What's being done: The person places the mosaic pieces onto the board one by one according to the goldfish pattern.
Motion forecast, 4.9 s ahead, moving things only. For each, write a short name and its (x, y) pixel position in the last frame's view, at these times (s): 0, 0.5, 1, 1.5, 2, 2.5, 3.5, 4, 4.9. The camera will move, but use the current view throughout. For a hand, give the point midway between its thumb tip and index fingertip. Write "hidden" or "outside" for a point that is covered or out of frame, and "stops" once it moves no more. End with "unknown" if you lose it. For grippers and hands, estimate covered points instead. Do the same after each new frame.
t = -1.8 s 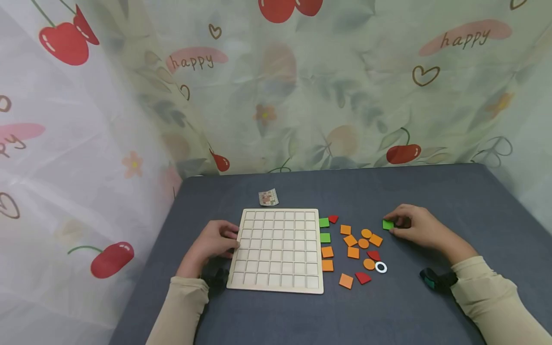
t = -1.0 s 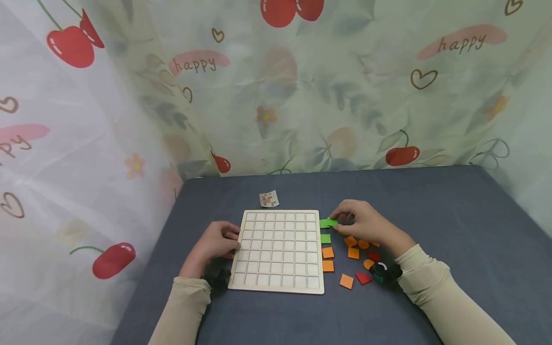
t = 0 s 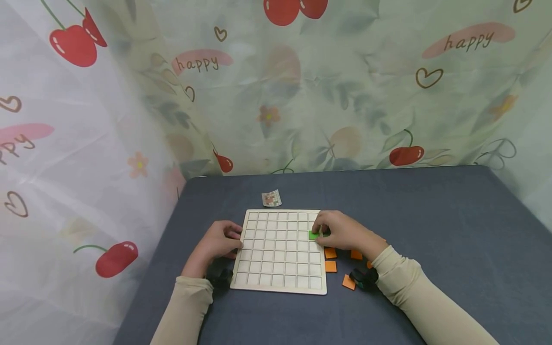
green square tile: (329, 239) (329, 239) (329, 239) (328, 239) (321, 232) (303, 235) stops
right hand: (313, 236) (323, 229) (326, 237) (326, 237) (318, 232) (301, 234) (302, 235) (310, 225) (324, 224)

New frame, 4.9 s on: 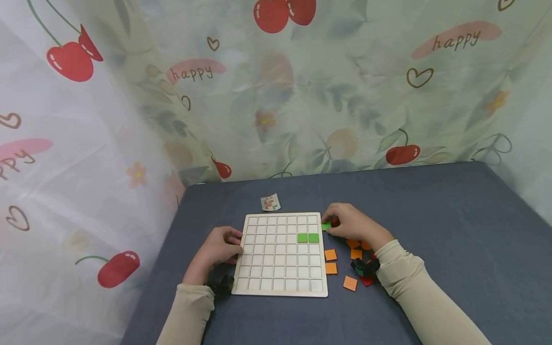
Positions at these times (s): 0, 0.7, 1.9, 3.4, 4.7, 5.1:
green square tile: (326, 226) (310, 224) (302, 228) stops
orange square tile: hidden hidden hidden (347, 231) (291, 249) (291, 249)
right hand: (322, 225) (308, 225) (310, 218) (341, 230) (289, 247) (289, 247)

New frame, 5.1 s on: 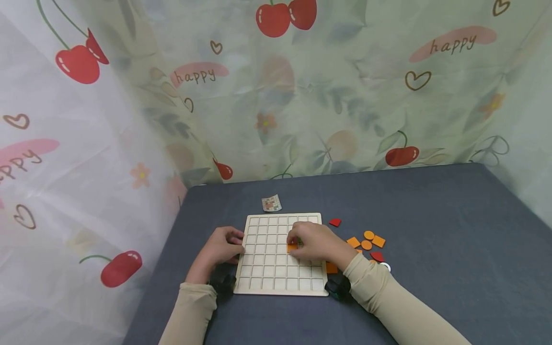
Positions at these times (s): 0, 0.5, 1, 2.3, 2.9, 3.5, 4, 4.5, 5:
orange square tile: (331, 255) (331, 255) (331, 254) (292, 259) stops
right hand: (290, 247) (305, 239) (329, 250) (292, 256) (294, 257) (318, 248) (327, 263) (328, 264) (329, 255)

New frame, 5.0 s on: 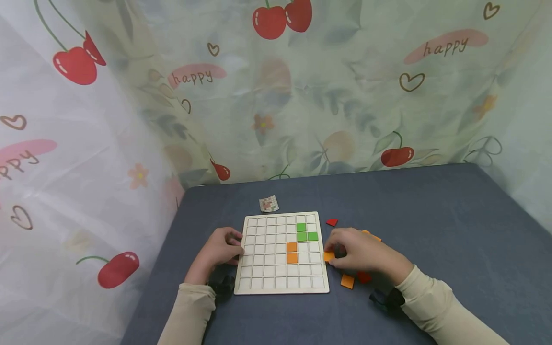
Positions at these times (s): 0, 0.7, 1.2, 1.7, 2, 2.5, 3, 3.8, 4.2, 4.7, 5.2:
orange square tile: (329, 257) (295, 265) (292, 270) stops
orange square tile: (349, 242) (349, 242) (349, 242) (349, 242) (349, 242) (349, 242) (349, 242) (342, 238) (329, 235) (287, 245) (281, 248)
right hand: (326, 255) (293, 264) (292, 266) (293, 266) (299, 260) (331, 242) (345, 241) (337, 238) (324, 235) (285, 244) (278, 246)

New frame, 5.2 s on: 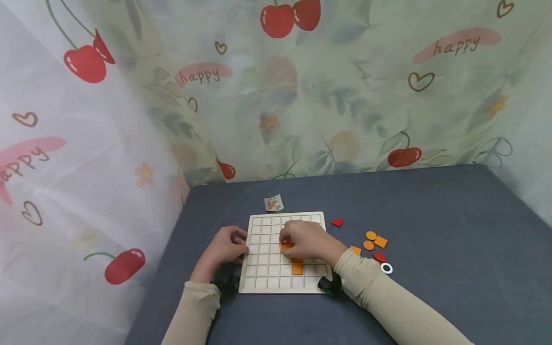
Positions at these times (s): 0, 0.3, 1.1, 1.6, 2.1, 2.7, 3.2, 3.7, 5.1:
orange square tile: (356, 251) (356, 251) (356, 251) (356, 252) (355, 253) (329, 250) (296, 257) (286, 259) (285, 258)
right hand: (283, 245) (284, 245) (324, 237) (349, 251) (349, 250) (325, 248) (295, 254) (287, 257) (347, 238)

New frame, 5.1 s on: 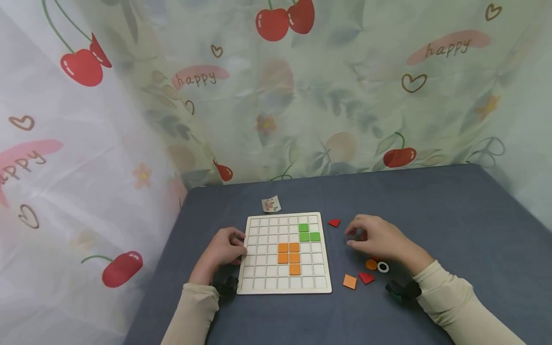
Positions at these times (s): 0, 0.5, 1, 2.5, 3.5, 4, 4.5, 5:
orange square tile: hidden (377, 241) (373, 233) (282, 269) stops
right hand: (344, 238) (370, 240) (368, 234) (284, 266) (284, 267) (284, 266) (322, 244) (336, 227)

